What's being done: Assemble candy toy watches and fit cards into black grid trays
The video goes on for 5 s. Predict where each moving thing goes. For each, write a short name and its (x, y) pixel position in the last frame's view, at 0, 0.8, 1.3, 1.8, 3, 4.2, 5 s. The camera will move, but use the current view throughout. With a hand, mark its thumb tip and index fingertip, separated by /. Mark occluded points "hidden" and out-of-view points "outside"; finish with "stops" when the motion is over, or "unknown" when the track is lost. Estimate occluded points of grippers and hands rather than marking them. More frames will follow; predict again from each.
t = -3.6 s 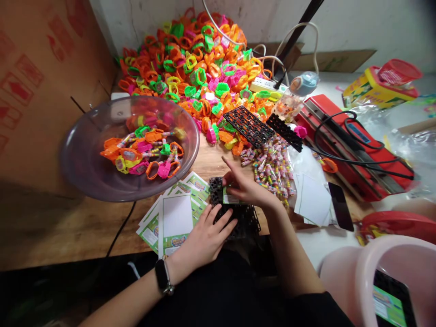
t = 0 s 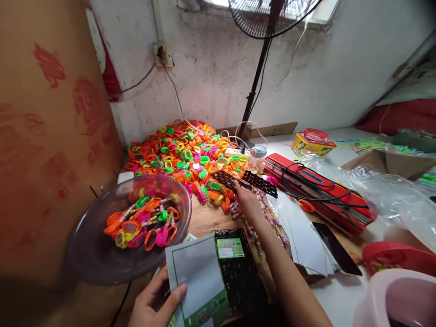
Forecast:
black grid tray: (230, 182) (238, 253) (238, 253) (238, 253) (235, 236) (237, 239) (236, 241)
mostly peeled white label sheet: (198, 282) (197, 256) (208, 272) (190, 300) (184, 289) stops
left hand: (183, 277)/(183, 264) (192, 250)/(191, 244) (202, 266)/(202, 263) (182, 273)/(185, 261) (262, 303)/(253, 270) (250, 288)/(247, 264) (233, 253)/(224, 231)
right hand: (242, 193)/(236, 177) (208, 292)/(195, 268) outside/(199, 318) unknown

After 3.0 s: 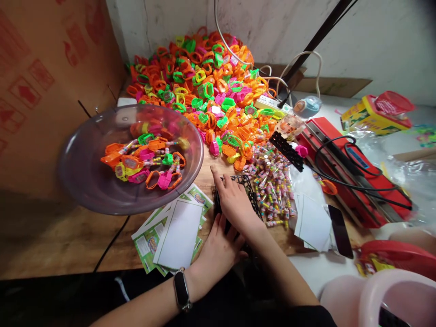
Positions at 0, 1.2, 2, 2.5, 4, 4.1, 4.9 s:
black grid tray: (242, 200) (243, 203) (240, 204) (237, 220) hidden hidden hidden
black grid tray: (287, 151) (287, 151) (287, 151) (282, 141) (241, 230) stops
mostly peeled white label sheet: (179, 233) (179, 233) (179, 233) (179, 233) hidden (318, 228) (326, 239)
green label sheet: hidden hidden hidden hidden (170, 236) (170, 236) (176, 264)
left hand: (248, 255)/(248, 230) (239, 241)/(242, 223) (235, 214)/(230, 191) (229, 221)/(225, 196) (163, 225)/(154, 209) (158, 227)/(153, 214) (174, 247)/(178, 233)
right hand: (227, 189)/(214, 167) (212, 217)/(205, 193) (246, 221)/(265, 201) (297, 155)/(298, 143) unknown

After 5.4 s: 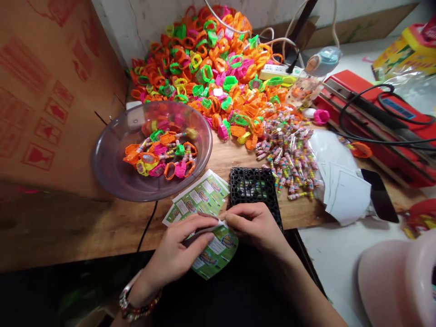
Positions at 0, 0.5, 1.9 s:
green label sheet: (214, 249) (221, 236) (194, 214)
green sticker card: hidden (249, 214) (251, 186)
left hand: (211, 233)/(222, 224) (203, 233)/(209, 220) (240, 227)/(248, 214)
right hand: (222, 218)/(217, 222) (264, 199)/(259, 202) (256, 189)/(268, 165)

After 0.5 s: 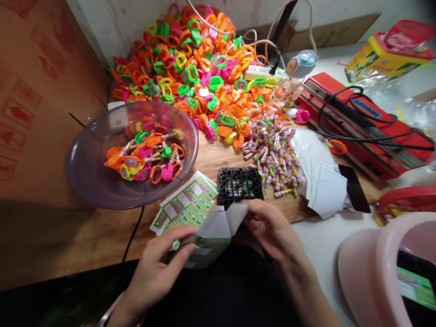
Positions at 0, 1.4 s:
green label sheet: (210, 240) (182, 219)
green sticker card: (236, 216) (239, 187)
left hand: (190, 239)/(195, 226) (229, 229)/(236, 215)
right hand: (248, 201)/(245, 204) (243, 190)/(254, 166)

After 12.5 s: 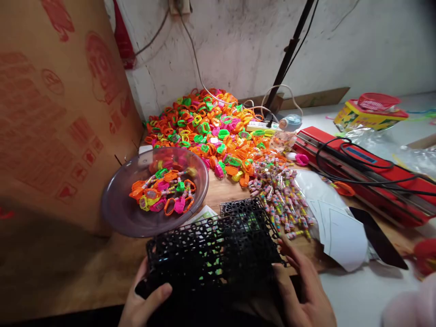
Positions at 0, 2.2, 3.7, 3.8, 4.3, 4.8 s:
green label sheet: hidden hidden (183, 257) (183, 257) (183, 257) (193, 256)
bunch of black grid trays: (211, 259) (234, 243) (239, 238) (243, 240) (390, 155) (265, 160)
small bunch of black grid trays: hidden (308, 217) (264, 175) stops
black grid tray: hidden hidden (225, 206) (230, 210) (249, 231) (248, 236)
left hand: (168, 277)/(159, 250) (206, 238)/(217, 231) (218, 216)/(226, 214) (211, 211)/(229, 211) (242, 221)/(229, 200) (188, 259)/(177, 243)
right hand: (271, 268)/(275, 243) (326, 259)/(361, 254) (257, 250)/(265, 221) (266, 250)/(268, 229) (390, 173)/outside (284, 182)/(285, 166)

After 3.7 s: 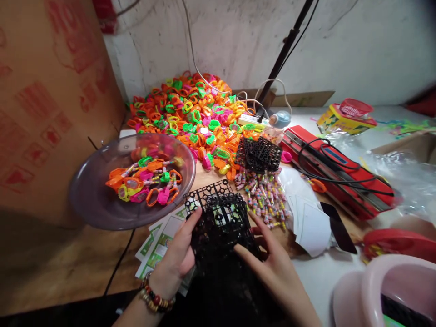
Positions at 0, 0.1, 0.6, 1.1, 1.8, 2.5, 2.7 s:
green label sheet: (162, 250) (162, 250) (162, 250) (173, 248) (168, 290) (181, 264) (184, 268)
bunch of black grid trays: (221, 232) (225, 234) (368, 158) (253, 154) (236, 158) stops
black grid tray: (210, 200) (214, 204) (231, 225) (230, 229) stops
left hand: (202, 209)/(210, 207) (196, 204)/(213, 204) (225, 215)/(214, 193) (168, 251)/(158, 235) (178, 255)/(179, 270) (182, 259)/(181, 273) (180, 262)/(177, 275)
right hand: (238, 243)/(247, 214) (246, 243)/(249, 222) (364, 175)/(414, 163) (269, 178)/(271, 162) (186, 264)/(175, 262) (191, 273)/(183, 252) (194, 288)/(184, 262)

